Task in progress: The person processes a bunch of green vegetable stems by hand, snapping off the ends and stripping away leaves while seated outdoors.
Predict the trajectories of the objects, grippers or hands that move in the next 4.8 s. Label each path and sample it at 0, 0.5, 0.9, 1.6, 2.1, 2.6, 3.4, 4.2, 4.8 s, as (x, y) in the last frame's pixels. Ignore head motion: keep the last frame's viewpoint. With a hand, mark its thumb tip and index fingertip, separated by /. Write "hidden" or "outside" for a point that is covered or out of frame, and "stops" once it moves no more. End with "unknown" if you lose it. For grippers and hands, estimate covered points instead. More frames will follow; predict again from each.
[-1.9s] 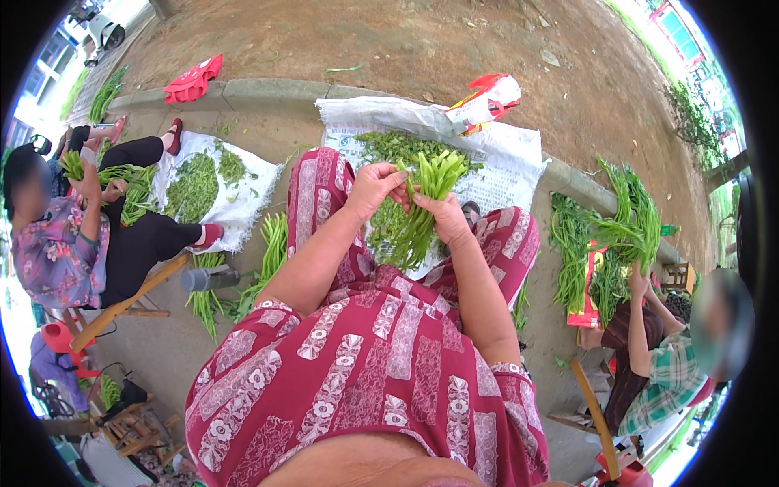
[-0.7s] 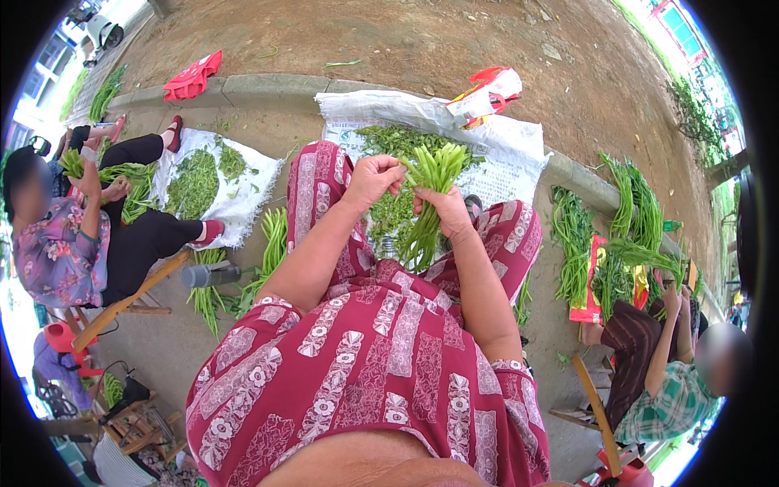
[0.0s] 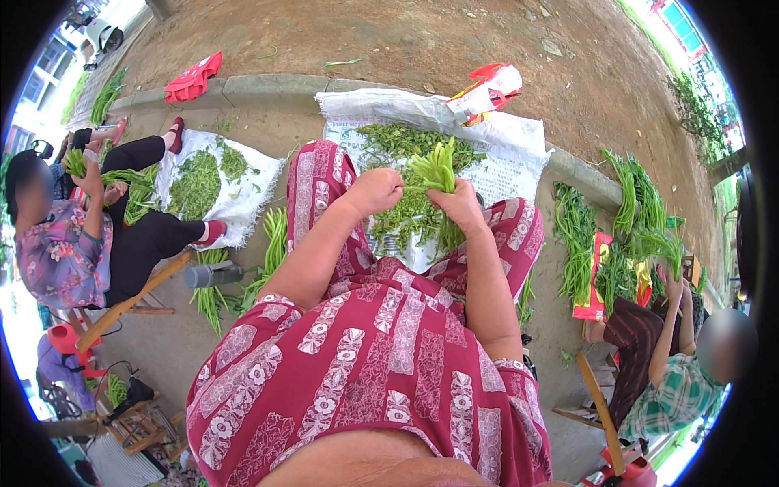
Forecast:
left hand: (399, 191)/(398, 188) (391, 168)/(391, 169) (392, 169)/(402, 166) (408, 184)/(409, 182) (405, 182)/(403, 179) (400, 181)/(403, 178) (407, 195)/(407, 193) (385, 161)/(393, 161) (414, 188)/(414, 186)
right hand: (430, 193)/(432, 190) (431, 188)/(434, 189) (442, 181)/(444, 179) (434, 187)/(437, 186) (430, 191)/(433, 190) (442, 186)/(446, 184) (434, 196)/(435, 194) (446, 183)/(448, 181) (434, 190)/(435, 188)

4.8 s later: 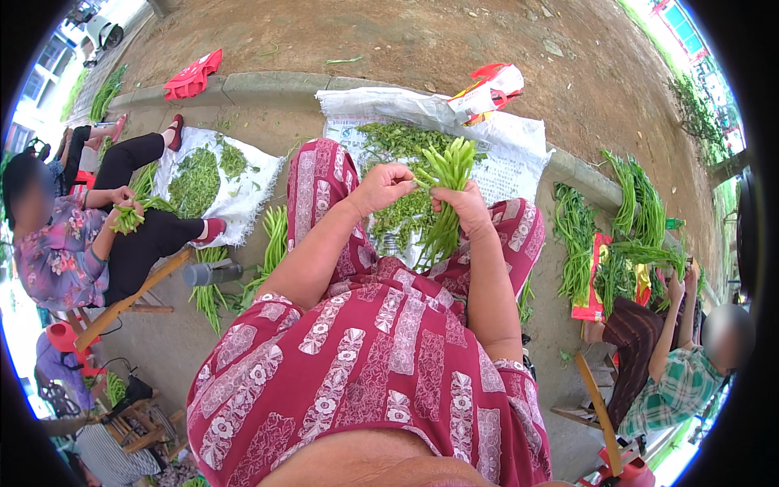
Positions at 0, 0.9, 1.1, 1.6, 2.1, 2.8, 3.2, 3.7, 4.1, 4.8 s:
bunch of green vegetable stems: (447, 195) (445, 195) (466, 194) (450, 196) (443, 199) (443, 196) (457, 196) (444, 192) (414, 178) (403, 182)
left hand: (414, 187)/(415, 186) (409, 191)/(406, 188) (395, 172)/(391, 173) (417, 192)/(421, 182) (410, 185)/(412, 184) (407, 183)/(404, 182) (372, 144)/(377, 143) (428, 179)/(423, 177) (430, 166)/(433, 170) (419, 166)/(424, 166)
right hand: (435, 190)/(436, 188) (429, 196)/(430, 193) (453, 186)/(455, 184) (437, 192)/(438, 191) (429, 200)/(426, 193) (428, 198)/(430, 198) (445, 185)/(448, 184) (434, 178)/(436, 178) (411, 187)/(422, 173) (446, 164)/(443, 160)

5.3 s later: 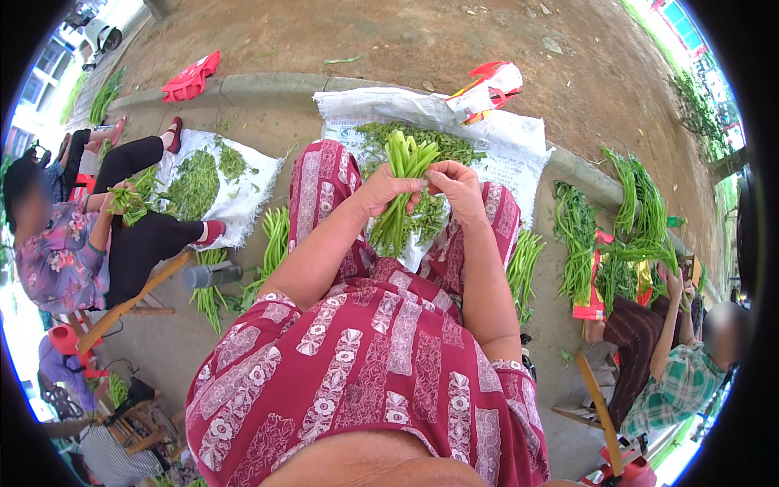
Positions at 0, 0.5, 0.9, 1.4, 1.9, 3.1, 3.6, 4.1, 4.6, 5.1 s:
bunch of green vegetable stems: (400, 189) (398, 188) (397, 185) (399, 183) (405, 154) (413, 145) (408, 146) (416, 155) stops
left hand: (423, 183)/(425, 176) (418, 184)/(418, 181) (417, 182)/(415, 179) (420, 180)/(419, 179) (429, 150)/(425, 147) (433, 147)/(432, 145) (427, 148)/(424, 146) (439, 153)/(436, 150) (438, 151)/(434, 149) (442, 147)/(438, 147)
right hand: (430, 171)/(429, 171) (436, 176)/(432, 167) (438, 173)/(437, 170) (442, 169)/(441, 166) (454, 142)/(452, 140) (450, 145)/(450, 142) (452, 138)/(451, 137) (459, 139)/(459, 138) (507, 130)/(504, 135) (470, 144)/(467, 129)

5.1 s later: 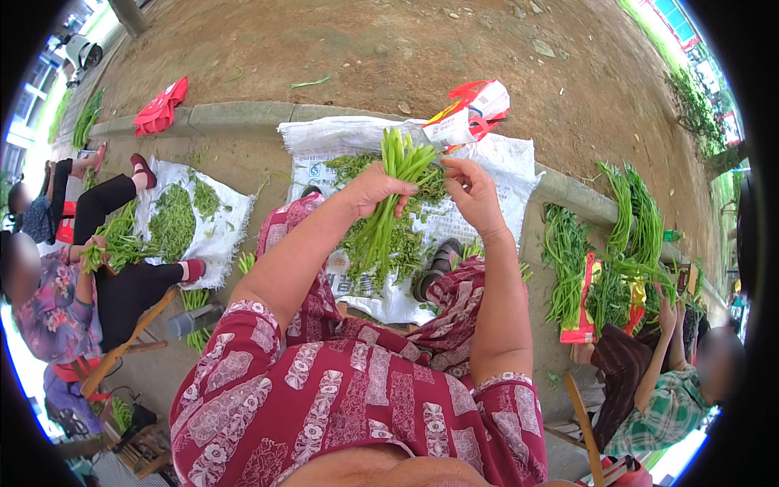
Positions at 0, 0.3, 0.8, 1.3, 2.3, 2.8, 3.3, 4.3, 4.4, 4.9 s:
left hand: (417, 186)/(414, 185) (415, 189)/(413, 188) (411, 188)/(408, 187) (417, 193)/(414, 190) (410, 196)/(407, 192) (411, 198)/(407, 198) (413, 198)/(411, 193) (406, 202)/(404, 199) stops
right hand: (448, 181)/(445, 163) (439, 185)/(435, 176) (433, 193)/(432, 193) (446, 186)/(441, 185) (429, 193)/(426, 183) (435, 187)/(434, 183) (437, 183)/(433, 179) (429, 196)/(428, 187) (429, 195)/(428, 187) (429, 199)/(429, 198)

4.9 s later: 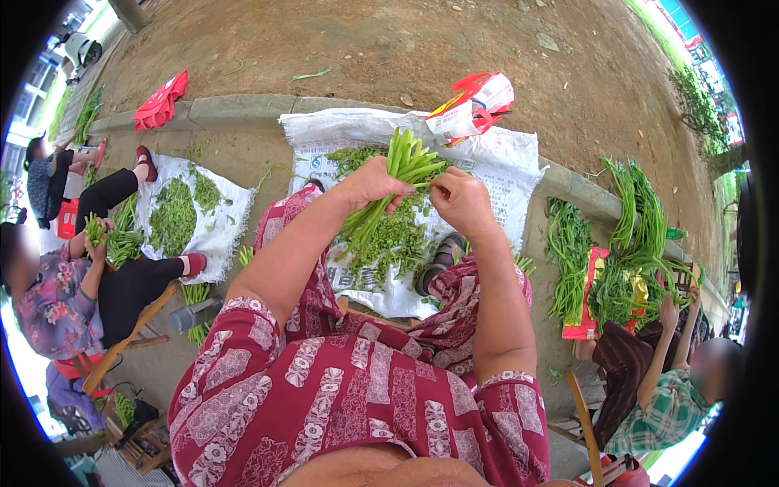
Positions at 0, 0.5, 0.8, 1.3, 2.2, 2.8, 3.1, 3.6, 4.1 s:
left hand: (413, 191)/(410, 189) (419, 187)/(417, 185) (408, 175)/(405, 175) (411, 181)/(411, 177) (410, 186)/(410, 179) (422, 184)/(420, 182) (413, 182)/(411, 180) (417, 199)/(417, 193) (417, 207)/(423, 198)
right hand: (438, 187)/(438, 186) (455, 175)/(452, 175) (511, 155)/(503, 158) (450, 175)/(444, 163) (440, 185)/(438, 182) (475, 160)/(475, 160) (486, 160)/(490, 174) (460, 168)/(461, 156) (444, 176)/(447, 169)

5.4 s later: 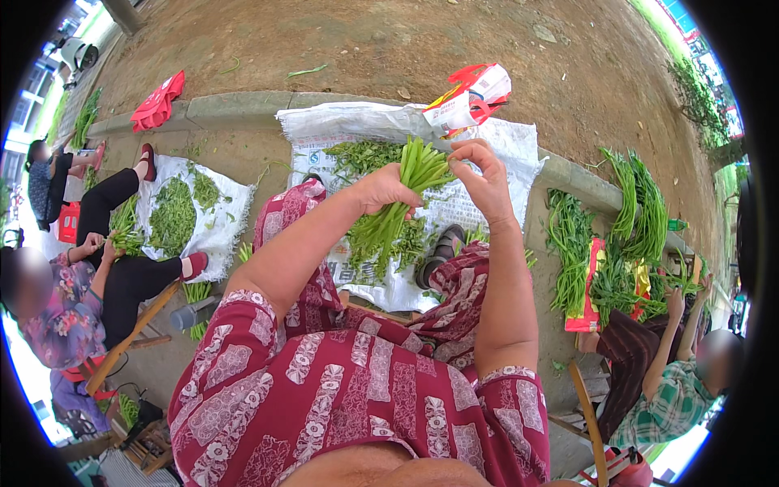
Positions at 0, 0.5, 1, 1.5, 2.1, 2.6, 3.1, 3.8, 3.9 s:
bunch of green vegetable stems: (404, 192) (402, 187) (403, 186) (392, 181) (386, 173) (392, 174) (382, 173) stops
left hand: (424, 203)/(428, 189) (426, 185)/(431, 178) (427, 189)/(427, 182) (417, 181)/(415, 173) (407, 179)/(404, 175) (415, 178)/(414, 172) (407, 174)/(405, 167) (409, 180)/(406, 176) (411, 182)/(409, 177)
right hand: (455, 166)/(456, 162) (466, 154)/(463, 157) (454, 156)/(452, 158) (452, 167)/(447, 160) (441, 177)/(442, 177) (469, 156)/(471, 159) (454, 168)/(456, 169) (447, 173)/(446, 170) (446, 171)/(447, 167)

